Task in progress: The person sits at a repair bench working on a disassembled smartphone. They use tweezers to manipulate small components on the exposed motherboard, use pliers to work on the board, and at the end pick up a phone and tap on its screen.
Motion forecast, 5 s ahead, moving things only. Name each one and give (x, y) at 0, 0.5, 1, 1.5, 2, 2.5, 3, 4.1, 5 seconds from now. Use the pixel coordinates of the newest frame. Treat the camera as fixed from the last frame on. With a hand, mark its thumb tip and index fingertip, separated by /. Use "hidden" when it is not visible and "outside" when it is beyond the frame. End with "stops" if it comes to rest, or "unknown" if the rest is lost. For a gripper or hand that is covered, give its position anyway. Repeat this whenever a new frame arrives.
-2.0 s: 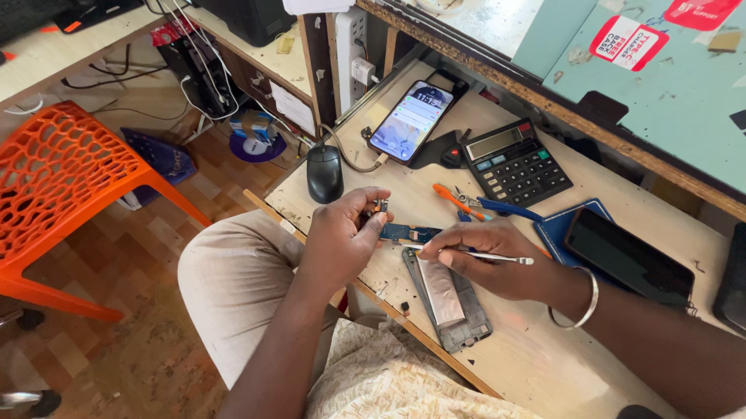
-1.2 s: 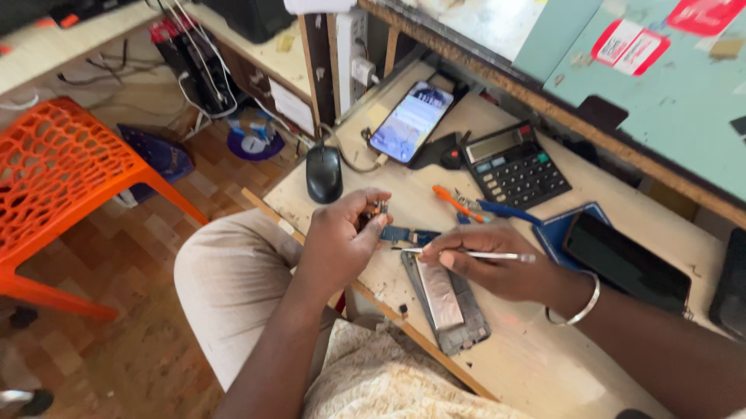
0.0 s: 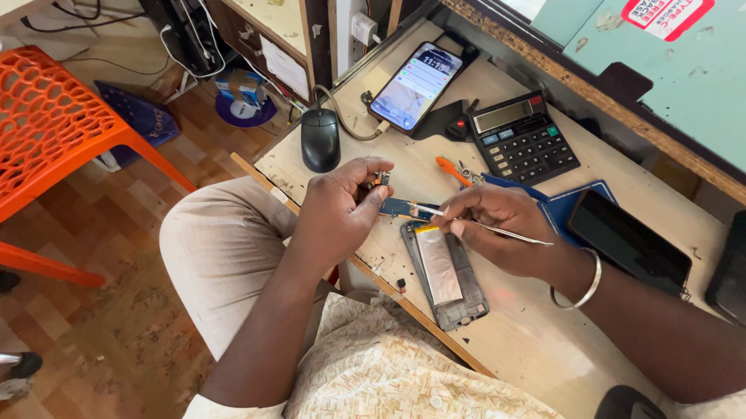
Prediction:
thin metal pry tool: (484, 226) (481, 231) (481, 236) (482, 237) (482, 239) (481, 238) (482, 237) (481, 245) (481, 234)
right hand: (459, 225)/(450, 218) (455, 233)/(448, 227) (454, 241)/(448, 237) (451, 249)/(443, 245) (452, 247)/(443, 244) (451, 245)/(440, 243) (452, 249)/(443, 245) (449, 256)/(445, 253) (452, 241)/(442, 238)

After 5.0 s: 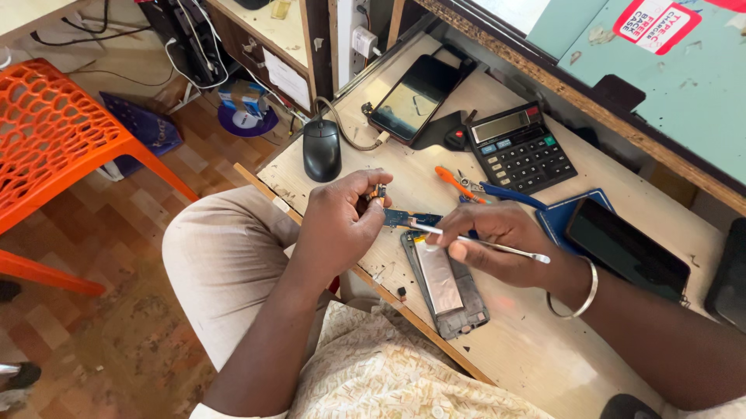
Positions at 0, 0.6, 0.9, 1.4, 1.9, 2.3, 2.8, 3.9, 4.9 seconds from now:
thin metal pry tool: (481, 242) (482, 257) (482, 252) (480, 239) (476, 252) (464, 246) (466, 250) (466, 245) (461, 241)
right hand: (453, 250)/(442, 247) (452, 277)/(448, 270) (450, 271)/(448, 264) (460, 254)/(444, 243) (472, 288)/(439, 257) (465, 292)/(423, 241) (471, 298)/(425, 252) (474, 294)/(423, 241) (473, 286)/(424, 238)

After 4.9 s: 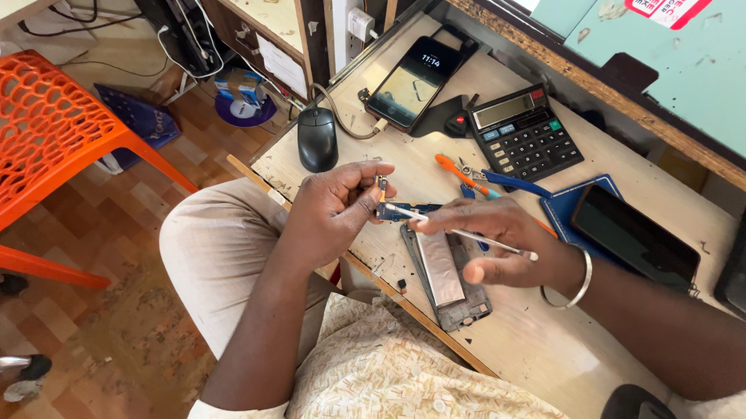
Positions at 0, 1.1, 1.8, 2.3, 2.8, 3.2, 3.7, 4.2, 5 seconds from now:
thin metal pry tool: (463, 232) (476, 238) (477, 244) (476, 238) (486, 229) (494, 231) stops
left hand: (380, 191)/(392, 170) (384, 227)/(404, 174) (382, 204)/(392, 169) (388, 205)/(395, 168) (386, 206)/(395, 167) (378, 198)/(391, 165) stops
right hand: (475, 277)/(424, 228) (458, 228)/(429, 227) (440, 234)/(444, 224) (436, 235)/(439, 221) (441, 226)/(444, 213) (449, 224)/(454, 214) (446, 224)/(454, 216) (449, 225)/(456, 218) (453, 222)/(461, 217)

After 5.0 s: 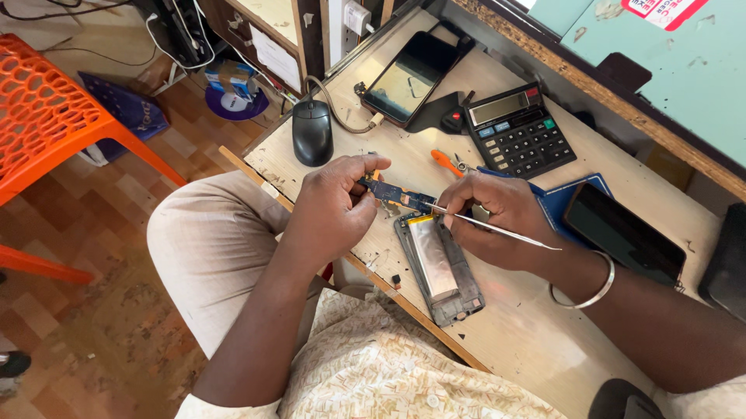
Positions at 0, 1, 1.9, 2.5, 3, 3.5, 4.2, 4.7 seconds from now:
blue phone motherboard: (393, 194) (392, 194) (393, 196) (391, 195) (384, 189) (407, 168) (394, 167) (393, 168)
thin metal pry tool: (492, 228) (485, 223) (491, 232) (485, 234) (504, 207) (460, 229) (489, 228) (487, 234)
left hand: (368, 192)/(385, 160) (370, 192)/(385, 160) (368, 196)/(384, 162) (367, 198)/(379, 163) (360, 191)/(374, 158) (388, 162)/(380, 130) (394, 179)/(388, 155) (395, 180)/(380, 144)
right hand: (447, 218)/(455, 213) (440, 221)/(450, 213) (439, 226)/(450, 218) (435, 229)/(447, 221) (460, 190)/(457, 177) (424, 220)/(426, 195) (440, 216)/(446, 207) (433, 223)/(439, 212)

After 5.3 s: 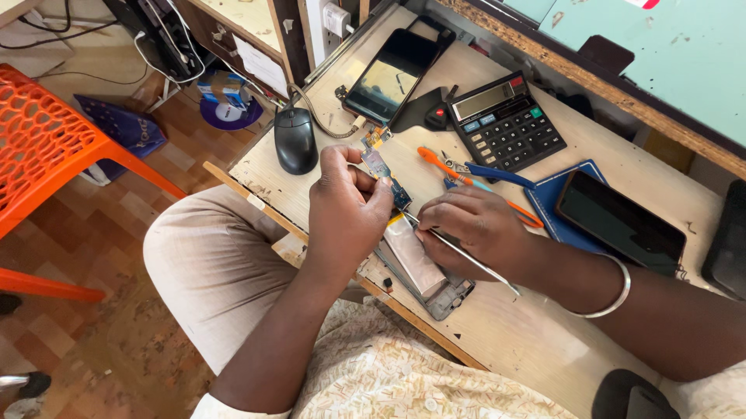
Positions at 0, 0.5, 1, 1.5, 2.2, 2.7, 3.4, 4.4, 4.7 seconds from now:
thin metal pry tool: (463, 253) (466, 250) (465, 244) (461, 254) (474, 236) (471, 242) (481, 233) stops
right hand: (420, 237)/(426, 229) (428, 225)/(432, 220) (425, 223)/(431, 214) (422, 243)/(428, 233) (434, 213)/(437, 204) (428, 222)/(434, 217) (433, 218)/(438, 210) stops

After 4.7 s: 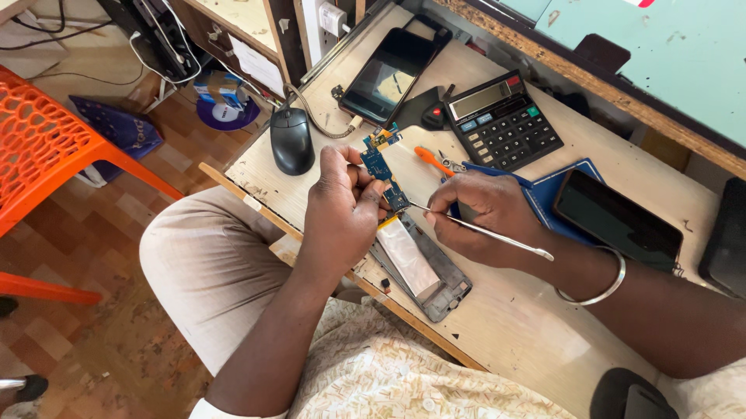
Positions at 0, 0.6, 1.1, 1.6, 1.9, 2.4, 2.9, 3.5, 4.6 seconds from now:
thin metal pry tool: (483, 230) (482, 230) (489, 225) (486, 234) (470, 240) (458, 256) (455, 254) (461, 239) (459, 235)
right hand: (431, 219)/(438, 215) (430, 220)/(437, 213) (436, 210)/(444, 202) (430, 220)/(439, 211) (420, 231)/(425, 222) (419, 234)/(425, 229) (417, 246)/(419, 236) (421, 225)/(421, 215) (422, 223)/(426, 213)

